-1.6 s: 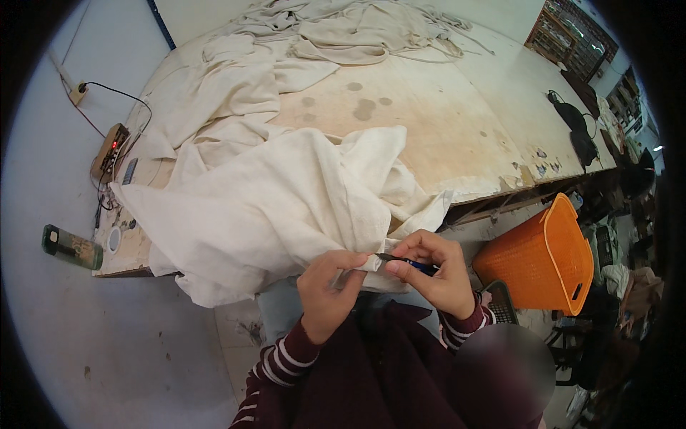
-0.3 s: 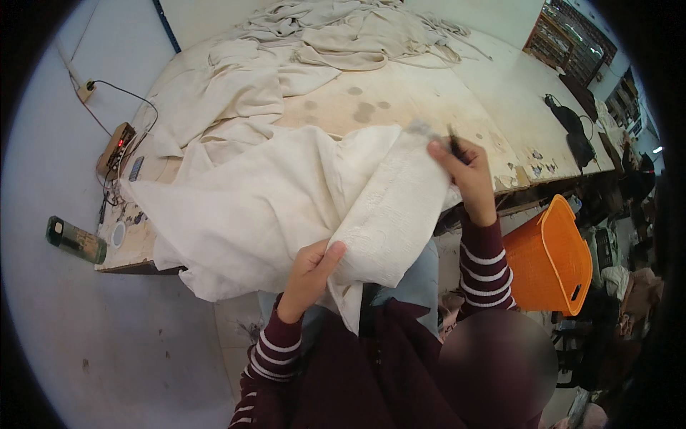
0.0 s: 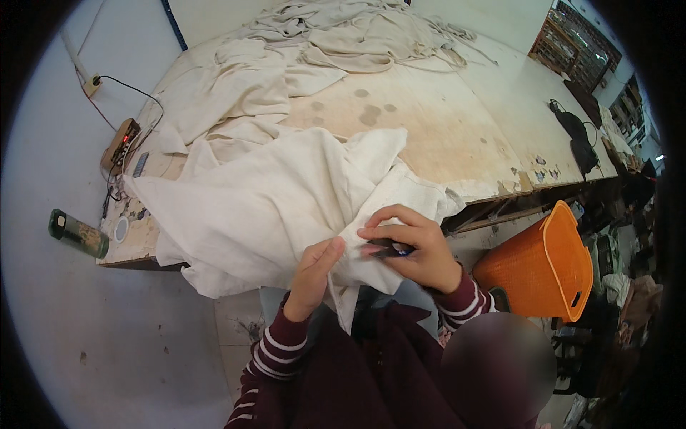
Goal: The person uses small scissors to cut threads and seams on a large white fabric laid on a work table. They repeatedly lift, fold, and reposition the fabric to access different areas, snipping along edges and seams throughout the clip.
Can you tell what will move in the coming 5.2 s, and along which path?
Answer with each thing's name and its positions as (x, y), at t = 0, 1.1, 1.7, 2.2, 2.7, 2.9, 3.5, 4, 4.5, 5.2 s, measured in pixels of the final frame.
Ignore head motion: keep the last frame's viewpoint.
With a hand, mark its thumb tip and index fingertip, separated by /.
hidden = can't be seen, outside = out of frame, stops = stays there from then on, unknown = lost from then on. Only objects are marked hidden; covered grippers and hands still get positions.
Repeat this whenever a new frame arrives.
large white fabric garment: (295, 209) (329, 124) (342, 183) (307, 189) (326, 186) (327, 186) (323, 183) (319, 184) (326, 167) (327, 169)
small dark thread scissors: (388, 248) (541, 71) (512, 151) (311, 152) (439, 157) (444, 183) (393, 122) (411, 174) (485, 80) (397, 173)
left hand: (335, 238)/(360, 242) (147, 41)/(150, 35) (236, 195)/(229, 175) (234, 244)/(215, 238) (247, 114)/(264, 122) (272, 147)/(289, 154) (283, 153)/(295, 168) (281, 125)/(293, 142) (362, 208)/(349, 192) (336, 201)/(327, 183)
right hand: (384, 239)/(381, 227) (522, 74)/(521, 78) (502, 147)/(511, 148) (300, 160)/(295, 145) (425, 157)/(422, 146) (424, 183)/(421, 173) (366, 131)/(368, 135) (398, 166)/(402, 161) (462, 73)/(451, 75) (380, 177)/(375, 158)

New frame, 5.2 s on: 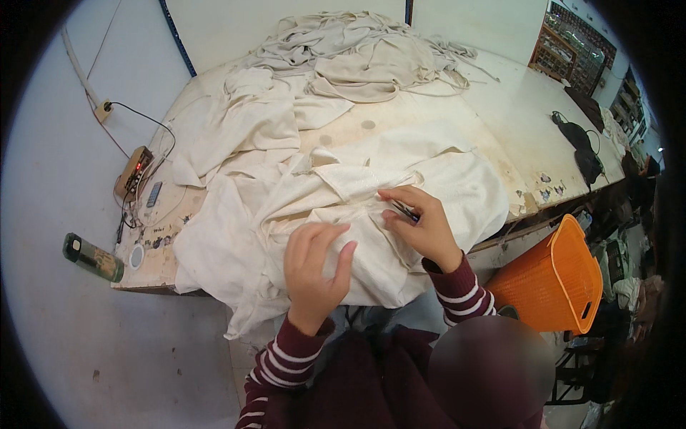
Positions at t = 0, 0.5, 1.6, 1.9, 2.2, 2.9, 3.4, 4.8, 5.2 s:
large white fabric garment: (338, 209) (345, 208) (337, 220) (339, 222) (337, 225) (335, 225) (332, 228) (316, 230) (341, 235)
small dark thread scissors: (404, 209) (420, 229) (425, 226) (433, 241) (398, 258) (420, 260) (409, 265) (339, 163) (384, 142)
left hand: (347, 241)/(338, 224) (369, 229)/(368, 226) (351, 266)/(351, 254) (348, 284)/(357, 287) (356, 288)/(361, 289) (361, 290)/(364, 290) (361, 290)/(365, 291) (306, 292)/(307, 292) (348, 194)/(335, 165)
right hand: (388, 213)/(383, 195) (401, 232)/(400, 210) (411, 235)/(407, 222) (419, 243)/(415, 233) (386, 257)/(384, 246) (408, 268)/(414, 251) (404, 274)/(409, 260) (327, 171)/(342, 163) (363, 156)/(362, 159)

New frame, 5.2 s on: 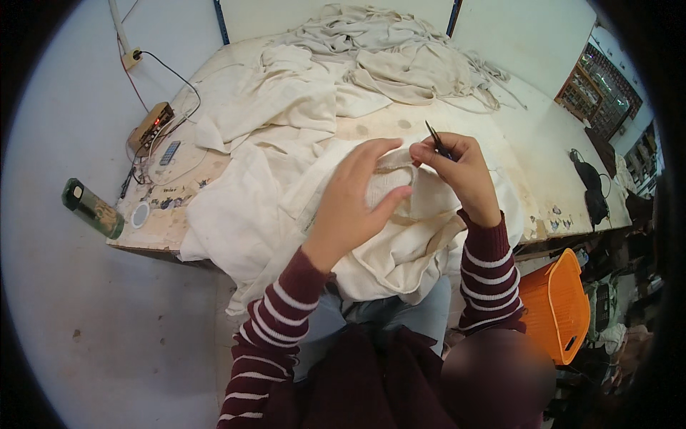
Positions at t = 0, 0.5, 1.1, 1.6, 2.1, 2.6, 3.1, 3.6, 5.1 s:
large white fabric garment: (381, 225) (384, 219) (387, 220) (386, 222) (382, 216) (373, 212) (369, 214) (371, 212) (381, 217)
small dark thread scissors: (438, 144) (435, 149) (428, 172) (444, 169) (464, 168) (421, 178) (432, 187) (433, 248) (566, 163)
left hand: (395, 186)/(391, 155) (403, 192)/(409, 163) (399, 194)/(400, 151) (397, 191)/(395, 142) (393, 187)/(381, 140) (385, 181)/(373, 139) (385, 179)/(371, 139) (381, 174)/(367, 138) (327, 227)/(312, 180)
right hand: (416, 153)/(413, 155) (416, 154)/(415, 140) (414, 177)/(418, 173) (421, 177)/(425, 156) (434, 160)/(434, 145) (414, 189)/(418, 168) (423, 191)/(421, 176) (431, 237)/(429, 226) (534, 163)/(537, 143)

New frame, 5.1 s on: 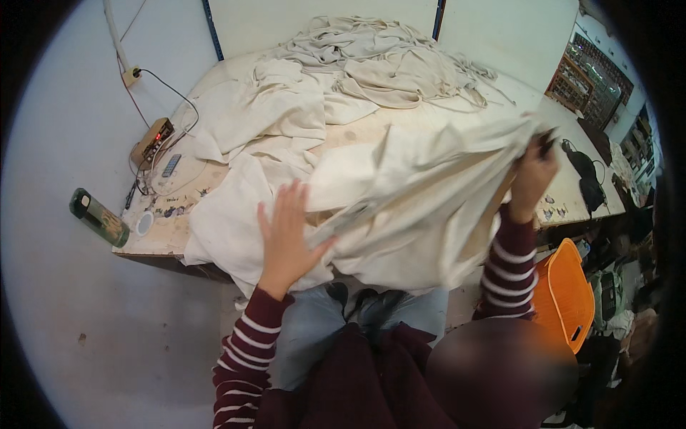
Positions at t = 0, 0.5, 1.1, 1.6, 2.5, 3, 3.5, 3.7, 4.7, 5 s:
large white fabric garment: (370, 209) (373, 143) (361, 203) (361, 201) (347, 205) (349, 202) (349, 201) (349, 201) (343, 195) (349, 197)
small dark thread scissors: (546, 142) (499, 180) (459, 209) (490, 167) (361, 173) (359, 165) (374, 145) (394, 150) (374, 181) (372, 183)
left hand: (320, 221)/(302, 177) (243, 75)/(264, 71) (247, 209)/(242, 198) (250, 237)/(253, 209) (269, 253)/(268, 231) (272, 254)/(270, 231) (264, 245)/(263, 224) (245, 215)/(251, 206) (257, 209)/(245, 193) (333, 210)/(328, 182)
right hand: (514, 146)/(514, 126) (548, 81)/(552, 77) (458, 211)/(457, 201) (483, 166)/(488, 165) (350, 185)/(363, 177) (343, 174)/(342, 166) (350, 147)/(348, 143) (365, 159)/(364, 152) (351, 189)/(351, 194) (349, 192)/(352, 191)

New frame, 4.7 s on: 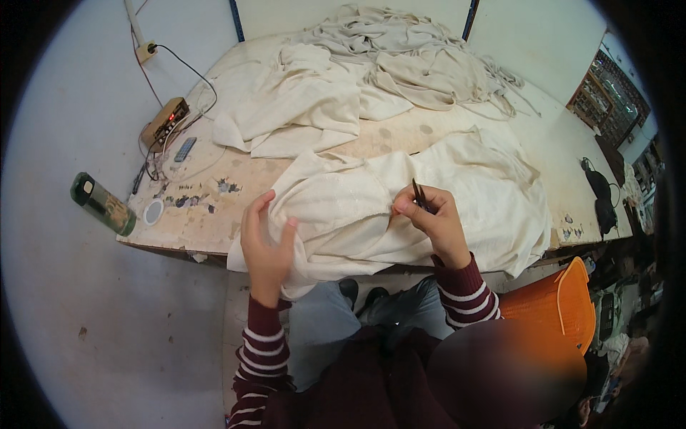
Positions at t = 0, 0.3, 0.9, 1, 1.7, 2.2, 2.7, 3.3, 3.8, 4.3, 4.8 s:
large white fabric garment: (386, 209) (391, 211) (399, 201) (399, 201) (398, 206) (401, 206) (407, 215) (414, 211) (414, 216) (411, 222) (412, 223)
small dark thread scissors: (420, 197) (419, 200) (412, 225) (410, 226) (437, 231) (526, 203) (513, 187) (461, 253) (452, 264) (455, 274) (454, 279)
left hand: (287, 215)/(274, 195) (372, 223)/(372, 193) (365, 229)/(350, 204) (368, 230)/(350, 206) (337, 155)/(333, 153) (256, 196)/(260, 174) (312, 177)/(304, 163) (410, 280)/(403, 258) (398, 279)/(390, 275) (390, 289)/(393, 288) (391, 287)/(393, 287)
right hand: (396, 204)/(394, 208) (394, 208)/(395, 205) (396, 233)/(406, 223) (396, 233)/(406, 224) (418, 235)/(425, 221) (514, 190)/(517, 178) (500, 183)/(501, 175) (449, 257)/(436, 231) (431, 269)/(427, 249) (438, 278)/(441, 255) (437, 278)/(441, 269)

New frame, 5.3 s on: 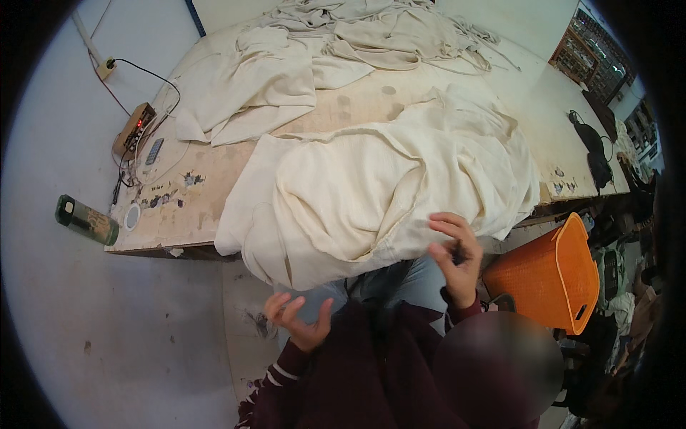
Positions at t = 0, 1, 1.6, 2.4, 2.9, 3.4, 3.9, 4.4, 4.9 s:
large white fabric garment: (375, 188) (382, 184) (380, 187) (363, 188) (357, 166) (352, 155) (358, 149) (348, 143) (358, 152)
small dark thread scissors: (456, 251) (412, 258) (440, 251) (486, 96) (443, 126) (435, 112) (402, 163) (362, 154) (423, 184)
left hand: (329, 301)/(299, 300) (309, 279)/(286, 265) (272, 274)/(265, 258) (252, 110)/(242, 85) (283, 150)/(274, 128) (297, 148)/(293, 136) (339, 152)/(338, 151) (338, 151)/(336, 149) (320, 168)/(301, 143)
right hand: (426, 251)/(429, 230) (392, 262)/(403, 242) (430, 246)/(440, 219) (466, 87)/(474, 72) (432, 126)/(438, 112) (426, 113)/(430, 107) (387, 171)/(390, 154) (357, 162)/(362, 151) (408, 191)/(413, 179)

